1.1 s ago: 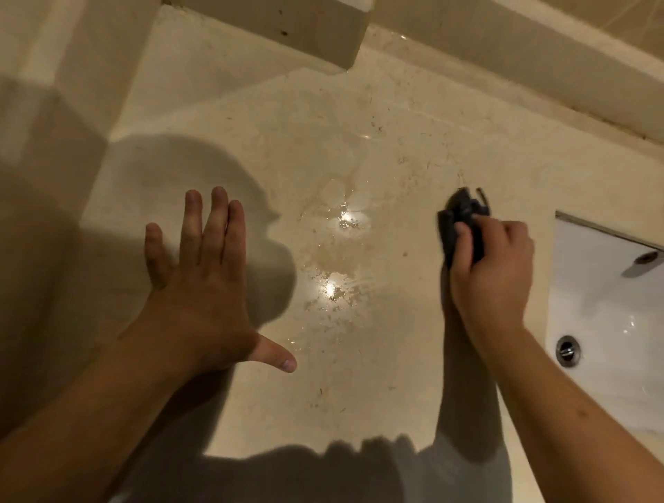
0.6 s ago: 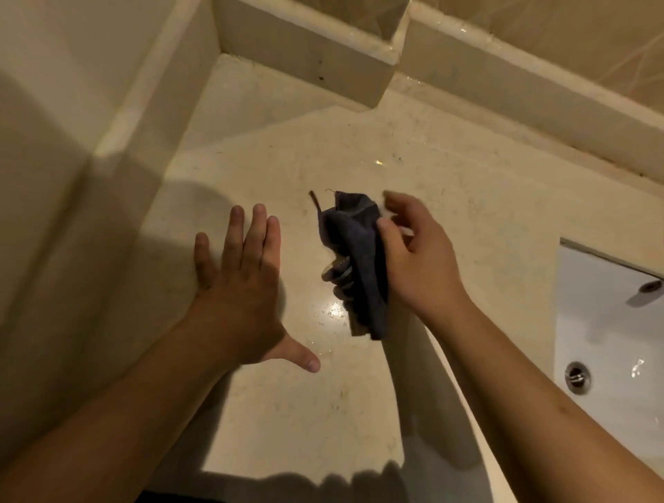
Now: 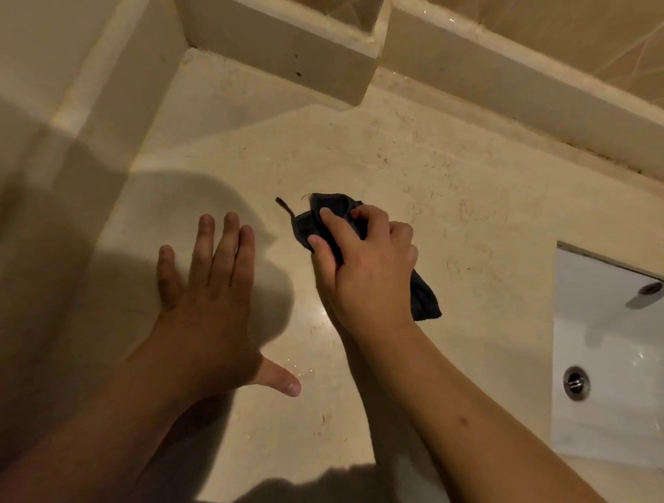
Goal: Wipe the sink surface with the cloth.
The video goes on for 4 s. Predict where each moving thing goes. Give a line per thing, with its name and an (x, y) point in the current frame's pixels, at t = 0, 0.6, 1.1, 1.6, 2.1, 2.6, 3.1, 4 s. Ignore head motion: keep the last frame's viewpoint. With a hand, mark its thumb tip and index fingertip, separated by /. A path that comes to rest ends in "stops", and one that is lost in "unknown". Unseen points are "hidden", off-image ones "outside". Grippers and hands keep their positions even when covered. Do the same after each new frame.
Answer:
dark cloth: (348, 236) (354, 267) (470, 299) (308, 255) (514, 268) (301, 349) (494, 373) (527, 430)
left hand: (305, 393)/(243, 224) (351, 403)/(264, 258) (356, 447)/(271, 273) (356, 438)/(269, 269) (350, 439)/(281, 271) (361, 490)/(263, 363) outside/(289, 376) outside/(390, 435)
right hand: (320, 237)/(331, 211) (351, 268)/(346, 250) (466, 302)/(466, 287) (299, 261)/(297, 255) (509, 272)/(508, 258) (285, 352)/(285, 328) (500, 370)/(499, 351) (525, 443)/(514, 410)

